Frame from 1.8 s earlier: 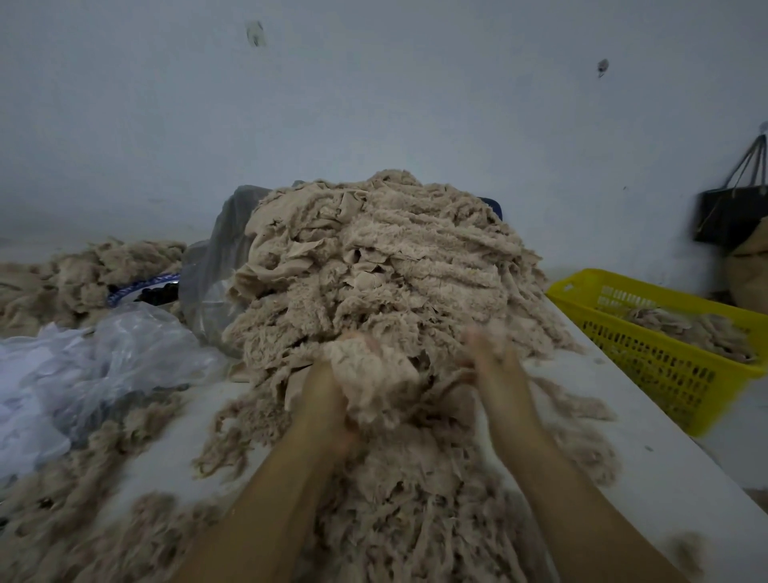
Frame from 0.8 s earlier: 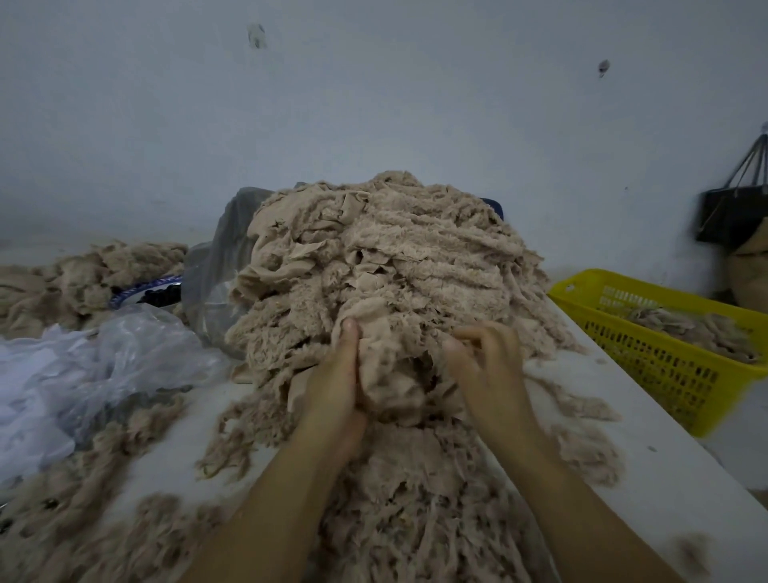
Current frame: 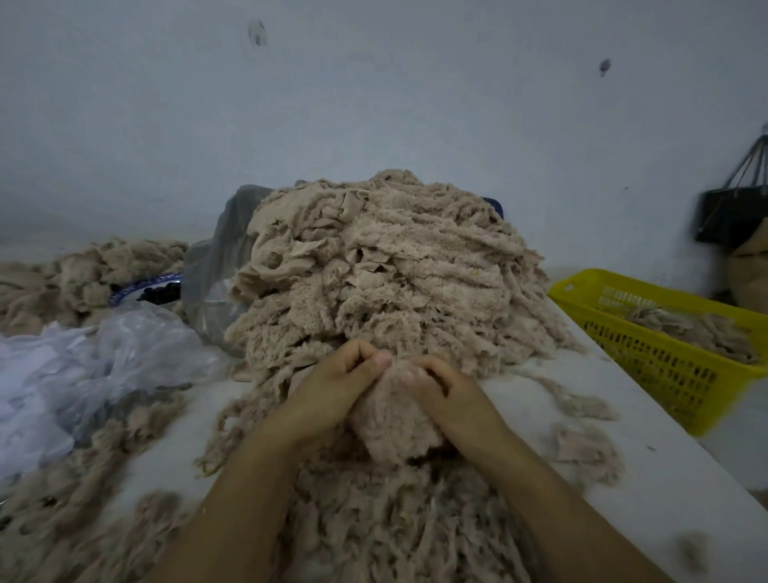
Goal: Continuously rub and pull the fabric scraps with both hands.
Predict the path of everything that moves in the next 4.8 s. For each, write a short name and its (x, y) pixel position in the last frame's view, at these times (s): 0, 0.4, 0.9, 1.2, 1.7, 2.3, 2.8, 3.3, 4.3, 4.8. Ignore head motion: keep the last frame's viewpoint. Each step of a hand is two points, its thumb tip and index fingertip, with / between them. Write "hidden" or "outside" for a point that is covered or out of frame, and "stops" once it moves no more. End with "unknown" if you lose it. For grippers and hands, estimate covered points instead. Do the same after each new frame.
beige fleece fabric scrap: (394, 415) (417, 374) (366, 367) (403, 362) (417, 380) (460, 411) (373, 380) (391, 383) (375, 393) (351, 391)
left hand: (391, 353)/(386, 375) (394, 338)/(409, 360) (325, 316)/(334, 318) (308, 321)/(320, 331) (413, 367)/(411, 374) (481, 443)/(427, 463) (354, 340)/(385, 344) (393, 354)/(400, 365) (372, 323)/(387, 334) unknown
right hand: (396, 368)/(392, 364) (435, 337)/(440, 317) (390, 386)/(377, 382) (461, 348)/(455, 338) (468, 341)/(466, 362) (470, 353)/(445, 372) (410, 372)/(424, 409) (413, 379)/(437, 403) (441, 370)/(437, 391) (388, 393)/(377, 354)

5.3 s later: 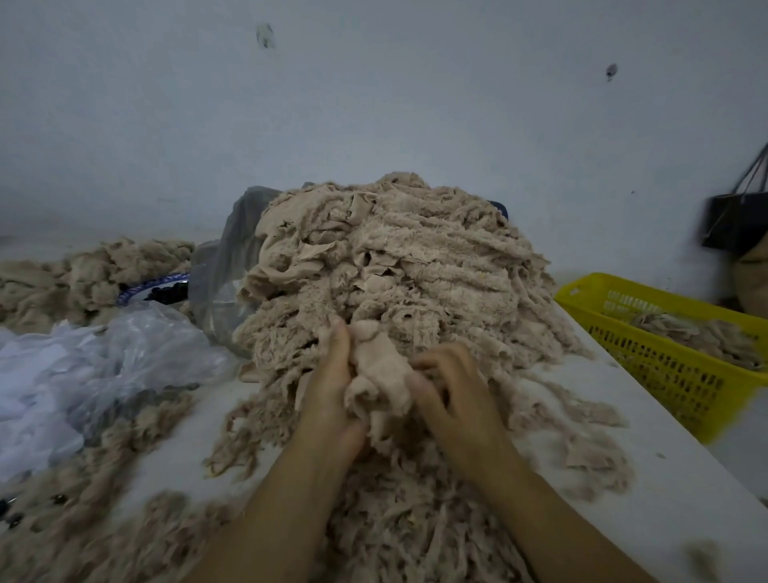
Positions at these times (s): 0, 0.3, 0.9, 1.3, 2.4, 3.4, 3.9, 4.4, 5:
beige fleece fabric scrap: (378, 375) (411, 361) (419, 389) (551, 326) (599, 370) stops
beige fleece fabric scrap: hidden hidden hidden hidden (420, 347) (392, 366) (438, 451) (431, 412) (471, 394)
left hand: (335, 320)/(370, 334) (407, 341)/(418, 338) (399, 346)/(418, 349) (389, 351)/(409, 363) (372, 338)/(374, 364) (368, 332)/(391, 332) (473, 387)/(475, 414) (350, 315)/(333, 321) (404, 337)/(399, 362)
right hand: (406, 372)/(401, 365) (418, 356)/(409, 376) (417, 360)/(410, 395) (569, 337)/(564, 334) (473, 348)/(475, 371) (458, 337)/(450, 377) (449, 353)/(431, 370) (449, 340)/(436, 354) (481, 324)/(474, 320)

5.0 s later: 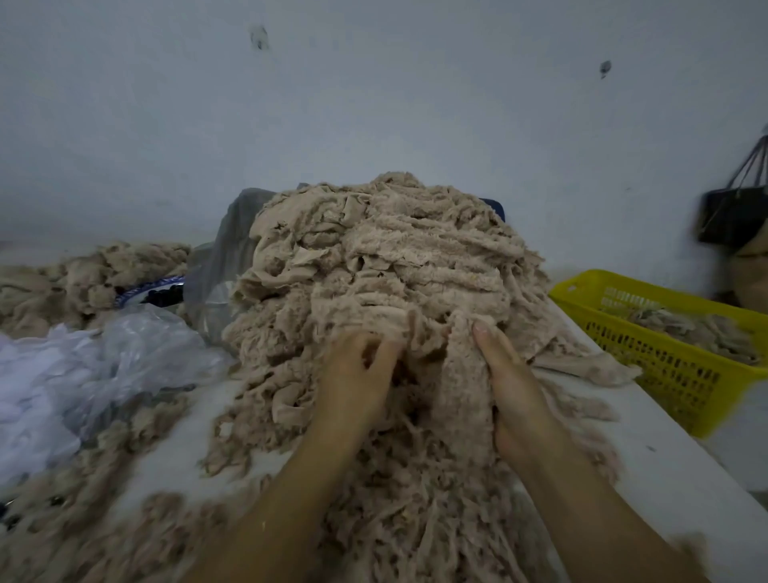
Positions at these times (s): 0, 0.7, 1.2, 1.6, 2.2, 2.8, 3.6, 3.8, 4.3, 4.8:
beige fleece fabric scrap: (463, 391) (535, 366) (526, 333) (526, 333) (526, 333) (526, 333) (526, 333) (526, 333) hidden hidden
beige fleece fabric scrap: hidden (347, 402) (386, 367) (415, 375) (415, 357) (378, 353) (419, 371) (446, 352) (494, 344) (623, 363)
left hand: (396, 336)/(392, 361) (325, 318)/(332, 358) (340, 317)/(374, 327) (414, 393)/(413, 387) (378, 364)/(397, 368) (380, 348)/(380, 354) (397, 379)/(408, 358) (425, 358)/(434, 357) (428, 397)/(404, 427) (397, 383)/(383, 382)
right hand: (472, 321)/(466, 317) (563, 323)/(535, 324) (421, 383)/(415, 390) (450, 332)/(434, 338) (450, 345)/(438, 345) (406, 366)/(401, 332) (397, 371)/(394, 363) (449, 336)/(439, 326) (523, 317)/(507, 319) (479, 340)/(455, 355)

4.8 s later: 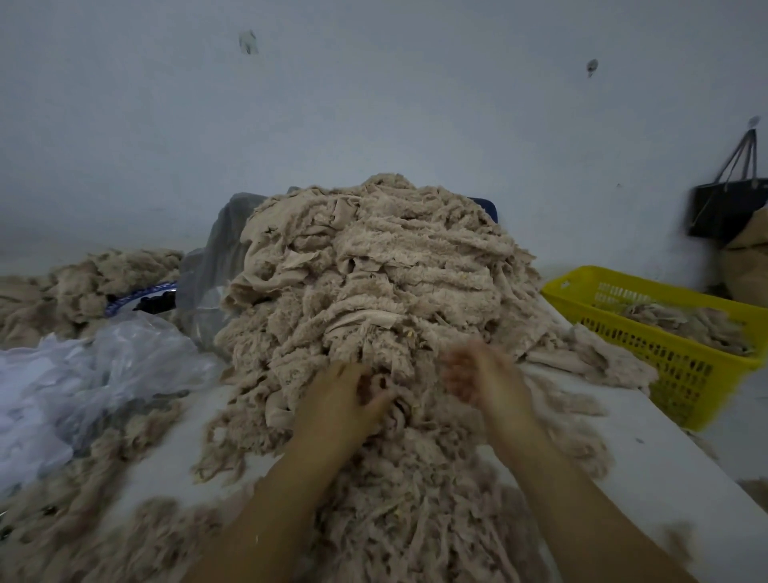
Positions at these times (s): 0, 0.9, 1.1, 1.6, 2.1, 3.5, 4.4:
beige fleece fabric scrap: hidden (401, 384) (408, 392) (347, 401) (405, 390) (661, 360) hidden
left hand: (390, 383)/(376, 382) (347, 341)/(377, 351) (396, 353)/(418, 381) (318, 329)/(335, 336) (355, 330)/(381, 349) (329, 327)/(312, 305) (388, 340)/(398, 326)
right hand: (469, 339)/(446, 353) (461, 332)/(451, 355) (461, 327)/(444, 331) (480, 320)/(460, 360) (439, 339)/(416, 349) (475, 333)/(442, 351) (394, 363)/(376, 372)

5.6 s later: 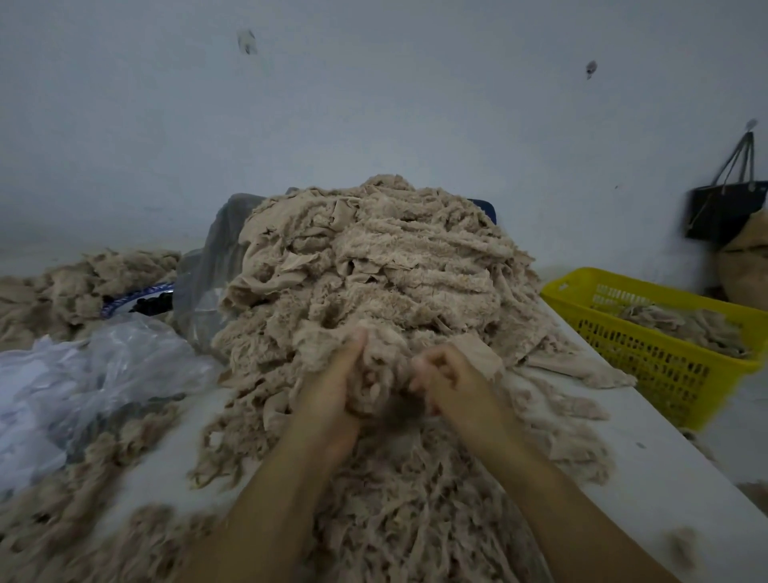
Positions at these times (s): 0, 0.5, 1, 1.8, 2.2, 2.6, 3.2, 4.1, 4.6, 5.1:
beige fleece fabric scrap: (372, 367) (522, 335) (613, 387) stops
smooth-backed beige fabric scrap: (474, 355) (474, 355) (474, 355) (461, 350) (442, 367) (422, 378) (403, 411) (423, 402) (390, 355) (394, 360)
left hand: (371, 334)/(393, 355) (432, 361)/(427, 341) (400, 357)/(405, 364) (410, 358)/(407, 349) (424, 377)/(389, 401) (371, 350)/(394, 360) (413, 389)/(393, 423) (437, 390)/(444, 415) (355, 331)/(369, 333) (345, 329)/(359, 338)
right hand: (414, 361)/(408, 371) (573, 314)/(526, 304) (566, 320)/(523, 330) (477, 328)/(463, 337) (458, 330)/(446, 346) (503, 331)/(497, 331) (424, 374)/(417, 391) (408, 345)/(389, 367) (424, 347)/(408, 362) (460, 335)/(435, 339)

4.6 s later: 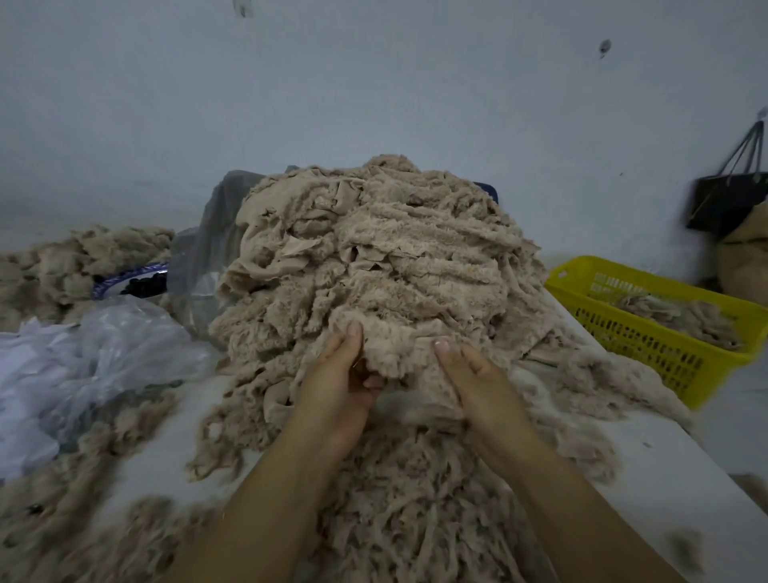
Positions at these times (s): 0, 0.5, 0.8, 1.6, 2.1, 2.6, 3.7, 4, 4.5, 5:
smooth-backed beige fabric scrap: (402, 355) (406, 360) (402, 376) (408, 390) (436, 383) (371, 387) (392, 377) (481, 356) (586, 349) (586, 349)
left hand: (361, 323)/(375, 326) (350, 321)/(365, 332) (418, 332)/(416, 357) (374, 326)/(373, 359) (424, 361)/(424, 380) (300, 322)/(307, 334) (388, 335)/(394, 326) (440, 354)/(458, 358) (422, 364)/(435, 384) (452, 390)/(445, 417)
right hand: (433, 343)/(415, 357) (472, 331)/(443, 333) (405, 357)/(390, 345) (480, 336)/(456, 348) (469, 337)/(442, 348) (448, 362)/(441, 376) (385, 385)/(392, 356) (504, 325)/(480, 323) (479, 348)/(461, 359) (436, 348)/(404, 370)

